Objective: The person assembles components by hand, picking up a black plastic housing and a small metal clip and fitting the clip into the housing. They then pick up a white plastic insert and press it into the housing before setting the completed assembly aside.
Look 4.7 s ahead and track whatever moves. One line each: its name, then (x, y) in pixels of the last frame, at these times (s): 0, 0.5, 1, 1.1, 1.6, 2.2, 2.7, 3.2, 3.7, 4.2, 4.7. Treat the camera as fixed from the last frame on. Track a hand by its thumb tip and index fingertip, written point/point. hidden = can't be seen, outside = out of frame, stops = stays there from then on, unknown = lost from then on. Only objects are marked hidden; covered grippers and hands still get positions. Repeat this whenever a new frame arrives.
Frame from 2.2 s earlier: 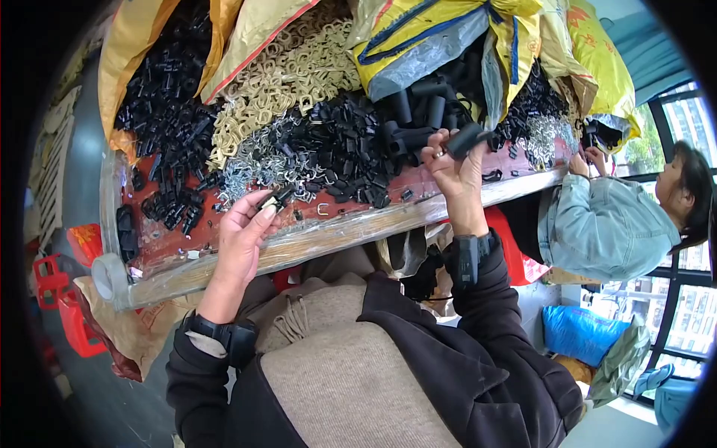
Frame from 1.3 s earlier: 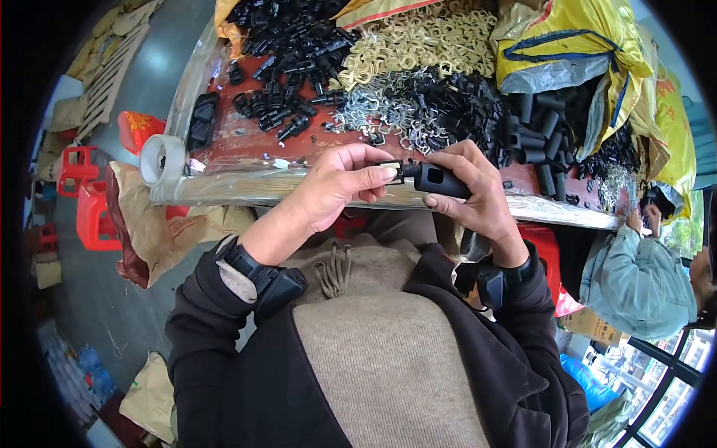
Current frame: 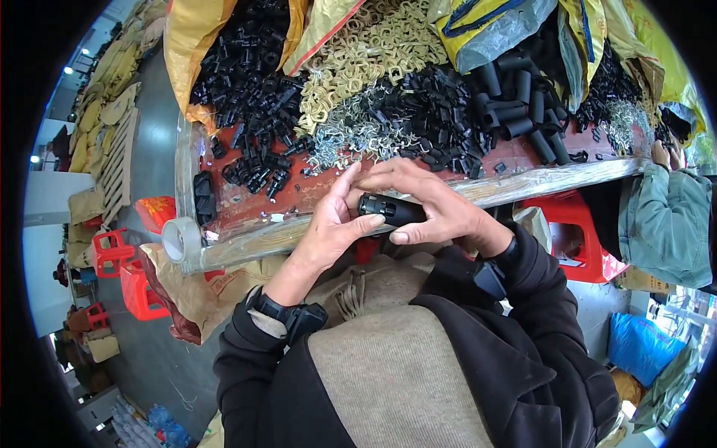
black plastic tube: (394, 209) (411, 214) (560, 268) hidden hidden hidden hidden hidden hidden hidden hidden
black housing with cream insert: (371, 205) (392, 203) hidden hidden hidden hidden hidden hidden hidden hidden hidden
black plastic housing: hidden hidden hidden hidden hidden hidden hidden hidden hidden (342, 108) (392, 160)
small metal clip: hidden hidden hidden hidden hidden hidden (369, 187) hidden hidden hidden (394, 173)
left hand: (381, 215)/(362, 167) (386, 219)/(371, 176) (350, 219)/(351, 197) (345, 209)/(343, 188) (328, 187)/(325, 174) (324, 200)/(325, 185) (361, 189)/(358, 187) (326, 152)/(320, 132) (320, 138)/(318, 115) (321, 106)/(331, 106) (371, 153)/(378, 152)
right hand: (395, 248)/(368, 185) (415, 254)/(383, 181) (565, 251)/(562, 251) (546, 266)/(549, 267) (408, 169)/(408, 163) (372, 165)/(380, 161) (369, 182)/(370, 187) (402, 176)/(405, 180) (405, 168)/(408, 172) (402, 171)/(402, 175) (400, 172)/(404, 171)

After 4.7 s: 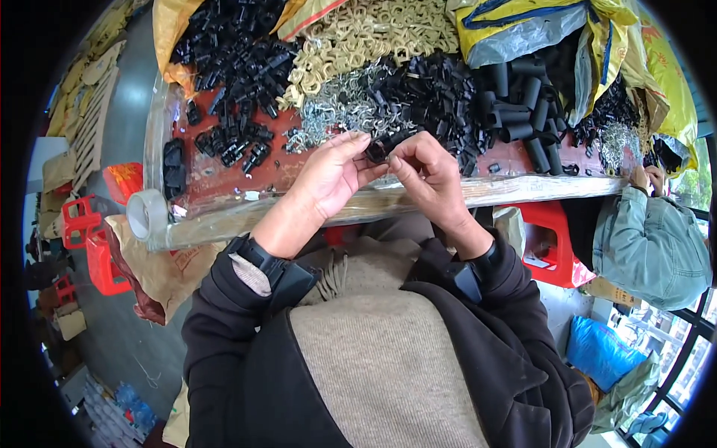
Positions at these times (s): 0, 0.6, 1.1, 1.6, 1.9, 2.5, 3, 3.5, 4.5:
black plastic housing: (387, 146) (387, 172) (390, 178) (384, 160) (392, 162) (389, 169) (354, 121) (354, 148) (381, 147)
small metal clip: (388, 160) (385, 179) (386, 187) hidden hidden hidden hidden hidden hidden
small metal clip: hidden hidden hidden hidden hidden hidden (410, 165) (406, 161) (397, 153)
left hand: (365, 135)/(372, 135) (373, 170)/(383, 164) (379, 184)/(387, 174) (365, 167)/(377, 156) (375, 173)/(384, 164) (371, 174)/(383, 166) (338, 125)/(349, 110) (338, 154)/(356, 145) (364, 156)/(377, 145)
right hand: (394, 160)/(399, 160) (395, 181)/(395, 176) (392, 190)/(392, 185) (388, 192)/(392, 170) (391, 203)/(390, 180) (385, 205)/(389, 176) (417, 171)/(417, 151) (414, 160)/(416, 154) (400, 155)/(403, 151)

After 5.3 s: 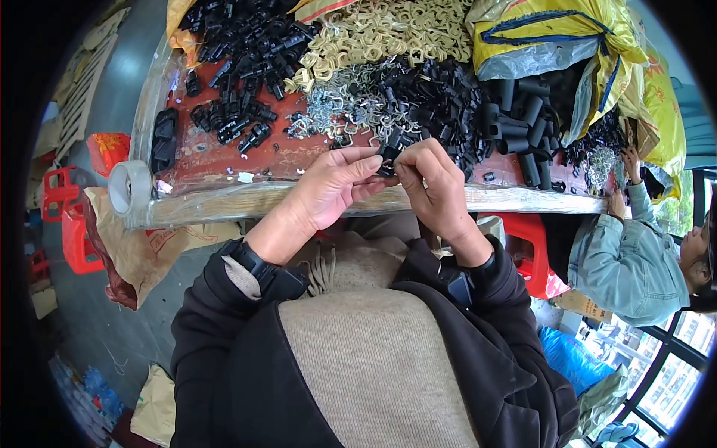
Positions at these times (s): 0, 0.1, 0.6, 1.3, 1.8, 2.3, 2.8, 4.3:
black plastic housing: (390, 153) (392, 159) (399, 171) (362, 145) (364, 157) (364, 152) (383, 155) (388, 175)
cream plastic ring insert: hidden hidden hidden hidden (435, 91) (444, 96) (430, 130) (385, 179)
left hand: (371, 158)/(382, 152) (375, 165)/(385, 159) (388, 177)/(397, 173) (348, 152)/(360, 152) (354, 162)/(365, 160) (355, 156)/(367, 154) (365, 154)/(375, 156) (377, 175)/(387, 178)
right hand: (399, 166)/(403, 163) (403, 169)/(408, 165) (403, 186)/(413, 180) (423, 77)/(424, 71) (439, 91)/(440, 88) (443, 99)/(447, 84) (432, 138)/(426, 119) (474, 162)/(477, 156)

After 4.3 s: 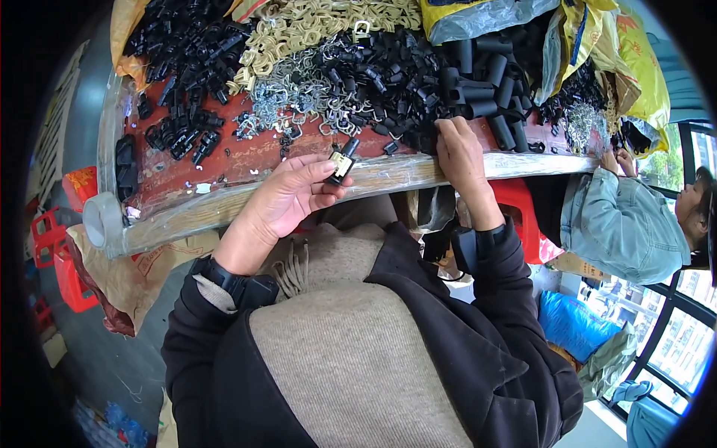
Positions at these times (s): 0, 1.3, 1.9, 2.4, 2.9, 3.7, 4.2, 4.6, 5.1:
black plastic housing: (342, 161) (330, 139) (333, 133) (352, 163) (365, 169) (354, 158) (350, 175) (350, 185) (360, 188)
cream plastic ring insert: (339, 166) (329, 143) (332, 137) (347, 163) (347, 163) (349, 164) (344, 175) hidden hidden
small black plastic cap: hidden (347, 145) (351, 141) (359, 155) hidden hidden hidden hidden hidden
black plastic tube: (502, 133) (502, 133) (502, 133) (502, 133) (502, 133) (532, 119) (383, 182) (375, 187) (382, 222)
left hand: (328, 163)/(342, 164) (318, 144)/(331, 139) (322, 139)/(336, 134) (341, 166)/(351, 160) (351, 172)/(363, 172) (343, 158)/(352, 153) (342, 173)/(353, 163) (355, 182)/(357, 172) (366, 191)/(370, 178)
right hand: (440, 133)/(442, 126) (354, 154)/(349, 134) (360, 143)/(355, 139) (359, 165)/(360, 146) (364, 186)/(366, 165) (538, 133)/(541, 119) (402, 150)/(377, 158) (376, 155)/(362, 159) (390, 264)/(348, 179)

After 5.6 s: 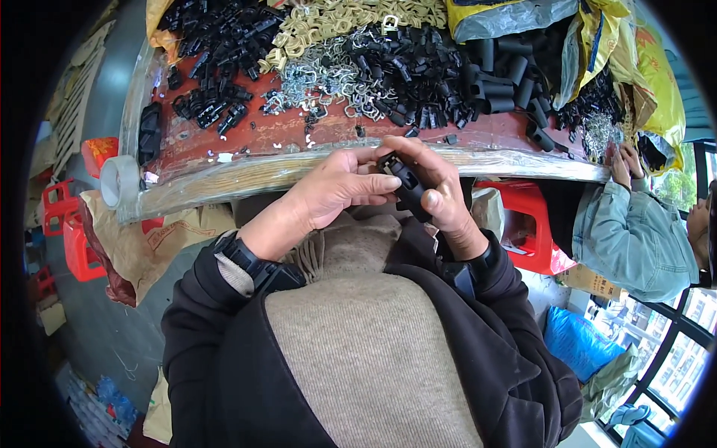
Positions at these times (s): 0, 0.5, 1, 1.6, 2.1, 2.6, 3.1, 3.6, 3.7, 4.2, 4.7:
black plastic tube: (408, 188) (476, 200) hidden hidden hidden hidden hidden hidden hidden hidden hidden
black plastic housing: (231, 120) (231, 120) (238, 106) (248, 105) (275, 118) (280, 116) (270, 119) (267, 114) (268, 115) (290, 115) (291, 118)
small metal clip: hidden hidden hidden hidden hidden hidden hidden (302, 112) (303, 113) (321, 108) (324, 117)
left hand: (394, 178)/(399, 159) (382, 172)/(386, 149) (250, 108)/(237, 87) (234, 107)/(234, 97) (261, 126)/(272, 109) (300, 122)/(295, 115) (295, 116)/(292, 117) (293, 107)/(289, 116) (293, 109)/(290, 118) (311, 112)/(313, 112) (317, 117)/(318, 116)
right hand: (430, 203)/(388, 141) (501, 180)/(475, 171) (509, 207)/(512, 203) (322, 105)/(321, 100) (335, 113)/(332, 105) (311, 119)/(310, 119) (303, 117)/(304, 111) (301, 116)/(305, 131) (303, 116)/(309, 133) (328, 108)/(325, 115) (329, 118)/(324, 125)

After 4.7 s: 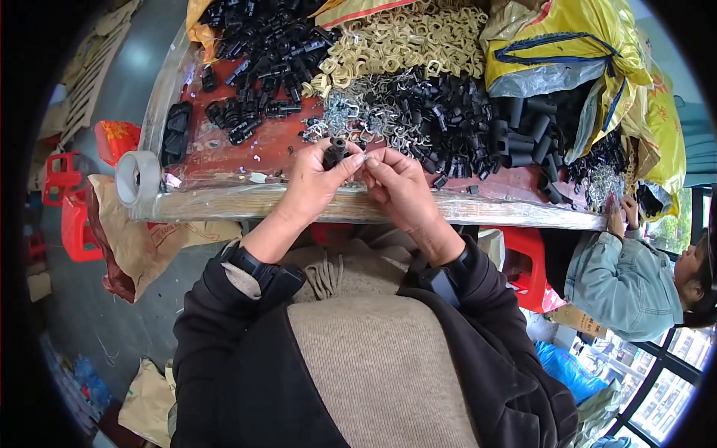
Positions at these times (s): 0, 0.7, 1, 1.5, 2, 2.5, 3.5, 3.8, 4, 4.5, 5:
black plastic housing: (334, 153) (332, 153) (331, 153) (333, 159) (324, 153) (319, 143) (373, 159) (368, 176) (364, 178) (370, 174) (377, 168)
small metal clip: (365, 158) (362, 156) (362, 157) (364, 166) (351, 160) (358, 151) hidden hidden hidden hidden hidden
left hand: (360, 158)/(359, 155) (357, 155)/(356, 154) (357, 157)/(357, 156) (358, 164)/(355, 164) (344, 154)/(341, 156) (344, 147)/(341, 141) (363, 157)/(378, 156) (364, 183)/(376, 179) (366, 184)/(379, 184) (358, 170)/(371, 167) (362, 165)/(380, 169)
right hand: (371, 159)/(364, 166) (365, 161)/(365, 164) (367, 161)/(363, 167) (369, 166)/(364, 175) (352, 162)/(354, 169) (365, 150)/(363, 159) (379, 176)/(378, 169) (375, 195)/(380, 189) (377, 194)/(376, 189) (375, 183)/(372, 169) (389, 201)/(384, 179)

